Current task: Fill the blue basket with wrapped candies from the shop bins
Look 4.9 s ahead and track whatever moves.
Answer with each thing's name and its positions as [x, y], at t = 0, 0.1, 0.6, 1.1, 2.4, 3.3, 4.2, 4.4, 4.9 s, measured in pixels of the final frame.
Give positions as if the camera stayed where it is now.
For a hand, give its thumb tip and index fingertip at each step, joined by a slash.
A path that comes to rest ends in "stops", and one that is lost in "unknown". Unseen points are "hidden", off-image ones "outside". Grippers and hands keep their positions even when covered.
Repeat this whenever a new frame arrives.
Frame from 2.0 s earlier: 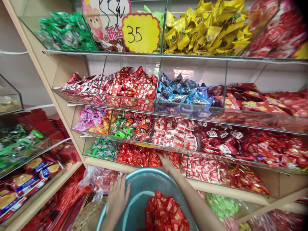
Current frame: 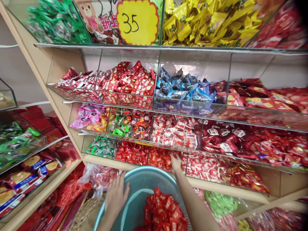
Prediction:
handful of red candies: hidden hidden [173, 159] [172, 160] [175, 192] [175, 199] [175, 208] [177, 207] [179, 205]
right hand: [170, 152]/[171, 151] [170, 152]/[172, 151] [173, 152]/[175, 154] [170, 153]/[171, 153] [169, 192]/[168, 186] [174, 188]/[172, 193] [173, 217]/[174, 210] [175, 210]/[175, 208] [173, 202]/[173, 203]

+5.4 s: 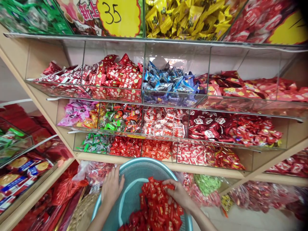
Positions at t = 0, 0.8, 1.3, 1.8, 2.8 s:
handful of red candies: [169, 189] [175, 182] [172, 182] [170, 183] hidden
right hand: [165, 189]/[163, 185] [170, 174]/[169, 173] [167, 177]/[167, 177] [170, 174]/[168, 169] [178, 183]/[177, 175]

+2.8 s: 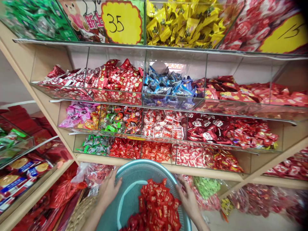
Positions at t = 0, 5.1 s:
blue plastic basket: [143, 201] [178, 229]
left hand: [120, 177]/[119, 166] [169, 187]/[168, 178]
right hand: [177, 185]/[177, 177] outside/[214, 229]

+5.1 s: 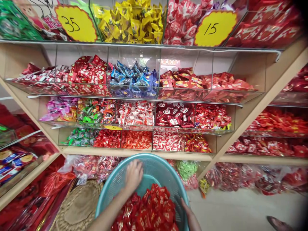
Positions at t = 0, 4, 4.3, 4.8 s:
blue plastic basket: [143, 198] [140, 179] stops
handful of red-and-white candies: hidden [160, 156] [153, 172] [153, 177]
right hand: [181, 197]/[175, 197] [161, 149]/[159, 147] [153, 162]/[151, 160] [154, 167]/[152, 164]

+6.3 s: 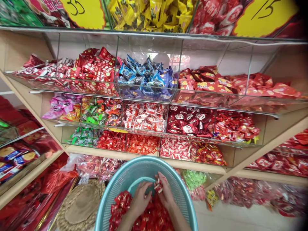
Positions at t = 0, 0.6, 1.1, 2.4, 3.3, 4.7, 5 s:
blue plastic basket: [146, 199] [146, 199] [146, 199] [149, 197] [150, 191] [149, 193] [150, 195]
handful of red-and-white candies: [158, 186] [162, 180] [163, 180] [153, 195] stops
left hand: [151, 192]/[155, 186] [147, 185]/[149, 184] [145, 184]/[147, 181] [132, 161]/[131, 164] stops
right hand: [161, 175]/[160, 172] [160, 175]/[160, 172] [158, 180]/[160, 175] [158, 177]/[158, 173] [165, 152]/[171, 143] unknown

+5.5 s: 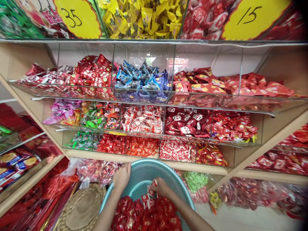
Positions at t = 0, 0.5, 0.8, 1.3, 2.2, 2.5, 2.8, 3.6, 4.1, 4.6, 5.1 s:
handful of red-and-white candies: [154, 186] [158, 185] [160, 187] [159, 188] [159, 188] [161, 187] [162, 186] [162, 186] [163, 183] stops
right hand: [150, 187]/[153, 189] [153, 182]/[159, 189] [156, 177]/[158, 182] [156, 183]/[157, 186] [164, 186]/[161, 187] [167, 184]/[163, 186] [162, 182]/[161, 179] [159, 179]/[158, 177] [160, 178]/[160, 180] [161, 184]/[161, 183] [161, 173]/[159, 178]

